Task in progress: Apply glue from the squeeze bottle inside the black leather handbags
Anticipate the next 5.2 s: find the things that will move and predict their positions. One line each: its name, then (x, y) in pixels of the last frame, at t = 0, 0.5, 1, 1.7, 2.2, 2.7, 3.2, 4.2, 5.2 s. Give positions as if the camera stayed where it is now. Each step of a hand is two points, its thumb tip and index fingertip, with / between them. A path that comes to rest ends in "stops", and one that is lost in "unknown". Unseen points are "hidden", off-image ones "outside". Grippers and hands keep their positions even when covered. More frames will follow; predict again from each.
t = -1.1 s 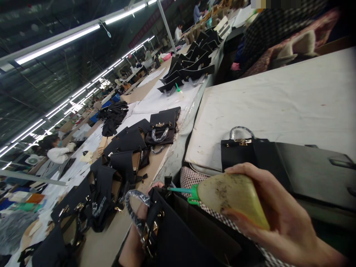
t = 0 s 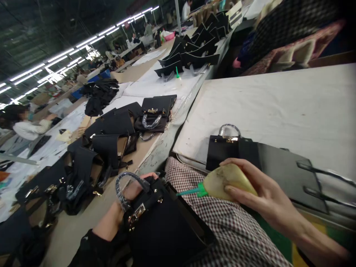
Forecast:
black leather handbag with gold clasp: (164, 226) (167, 224) (169, 228) (170, 230) (169, 235) (171, 235) (173, 235) (171, 237) (171, 238)
yellowish glue squeeze bottle with green nozzle: (227, 183) (210, 172) (220, 183) (218, 181) (237, 200) (224, 180) (217, 182) (227, 183) (245, 204)
left hand: (154, 185)/(155, 184) (156, 183)/(160, 181) (159, 185)/(162, 183) (161, 187)/(165, 184) (162, 187)/(164, 186) (161, 190)/(164, 186) stops
right hand: (224, 186)/(223, 167) (203, 178)/(205, 159) (211, 189)/(210, 170) (209, 189)/(208, 168) (225, 210)/(220, 187) (213, 186)/(216, 165) (210, 188)/(213, 167) (218, 187)/(221, 168) (234, 209)/(230, 190)

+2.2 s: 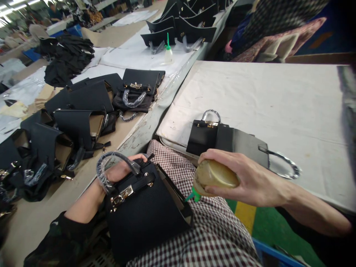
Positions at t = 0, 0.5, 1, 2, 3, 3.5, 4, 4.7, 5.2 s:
black leather handbag with gold clasp: (146, 211) (148, 211) (150, 211) (148, 213) (148, 214) (141, 196) (150, 181) (159, 185) (156, 185)
yellowish glue squeeze bottle with green nozzle: (214, 178) (205, 160) (199, 162) (208, 163) (220, 181) (221, 173) (215, 157) (204, 159) (208, 159)
left hand: (142, 168)/(145, 167) (140, 171)/(144, 167) (142, 170)/(146, 167) (141, 171)/(145, 168) (142, 171)/(144, 168) (129, 175)/(130, 165) (145, 175)/(152, 175) (150, 188)/(160, 190) (146, 197)/(156, 198)
right hand: (202, 187)/(200, 167) (195, 166)/(199, 146) (190, 168)/(196, 147) (199, 167)/(204, 148) (210, 186)/(209, 169) (217, 170)/(213, 164) (210, 156)/(214, 148) (199, 158)/(202, 152) (206, 158)/(208, 154)

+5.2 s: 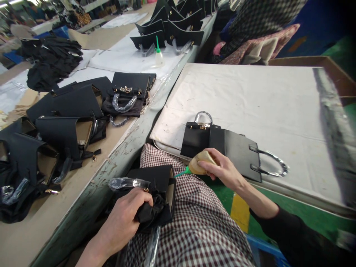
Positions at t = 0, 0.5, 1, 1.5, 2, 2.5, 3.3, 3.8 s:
yellowish glue squeeze bottle with green nozzle: (201, 163) (197, 168) (200, 168) (200, 173) (201, 191) (200, 175) (211, 197) (207, 187)
left hand: (139, 208)/(149, 209) (136, 221)/(149, 220) (137, 221)/(151, 219) (137, 219)/(150, 218) (137, 217)/(149, 217) (138, 217)/(150, 218) (137, 218)/(150, 217) (139, 216)/(150, 216)
right hand: (199, 162)/(201, 157) (193, 169)/(196, 159) (194, 165)/(197, 162) (195, 169)/(196, 169) (197, 185)/(196, 185) (196, 172)/(199, 167) (207, 192)/(205, 187) (204, 182)/(203, 179)

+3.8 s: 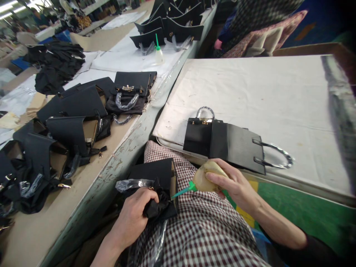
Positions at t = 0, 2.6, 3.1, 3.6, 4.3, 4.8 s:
black leather handbag with gold clasp: (152, 189) (130, 187) (132, 179) (135, 171) (137, 176) (136, 184)
yellowish glue squeeze bottle with green nozzle: (209, 177) (206, 157) (197, 165) (172, 171) (170, 174) (144, 171)
left hand: (145, 206)/(155, 205) (113, 172)/(110, 170) unknown
right hand: (206, 172)/(205, 171) (211, 152)/(203, 148) (201, 153)/(182, 163) (178, 157)/(164, 163) (174, 158)/(162, 162) (150, 153)/(140, 156)

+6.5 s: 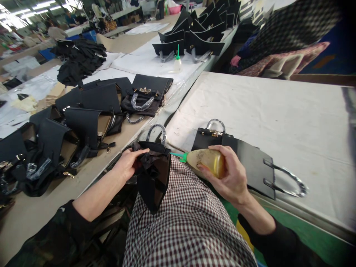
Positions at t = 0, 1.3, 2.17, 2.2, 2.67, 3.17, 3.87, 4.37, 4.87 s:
black leather handbag with gold clasp: (153, 174) (152, 175) (152, 175) (152, 175) (149, 175) (156, 159) (155, 162) (152, 163) (142, 168)
yellowish glue squeeze bottle with green nozzle: (205, 162) (201, 170) (194, 192) (194, 192) (194, 193) (220, 177) (202, 186) (201, 188) (203, 191)
left hand: (151, 150)/(146, 148) (151, 151)/(145, 148) (149, 151)/(143, 149) (149, 151)/(143, 149) (145, 152)/(138, 151) (151, 141)/(142, 140) (147, 145)/(139, 145) (144, 148)/(134, 147) (129, 161)/(121, 156)
right hand: (200, 164)/(209, 149) (197, 171)/(204, 159) (191, 193)/(195, 181) (191, 193)/(195, 181) (190, 194)/(194, 182) (220, 177)/(224, 167) (196, 186)/(200, 176) (196, 189)/(201, 178) (198, 192)/(203, 180)

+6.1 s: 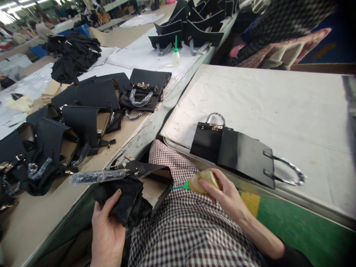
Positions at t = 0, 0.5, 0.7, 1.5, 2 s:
yellowish glue squeeze bottle with green nozzle: (202, 182) (199, 191) (196, 197) (195, 199) (197, 200)
left hand: (118, 191)/(113, 189) (118, 207)/(114, 202) (119, 206)/(113, 201) (121, 207)/(120, 200) (122, 204)/(120, 199)
right hand: (201, 179)/(204, 175) (198, 187)/(199, 184) (195, 192)/(194, 190) (195, 193)/(193, 195) (195, 194)/(194, 196)

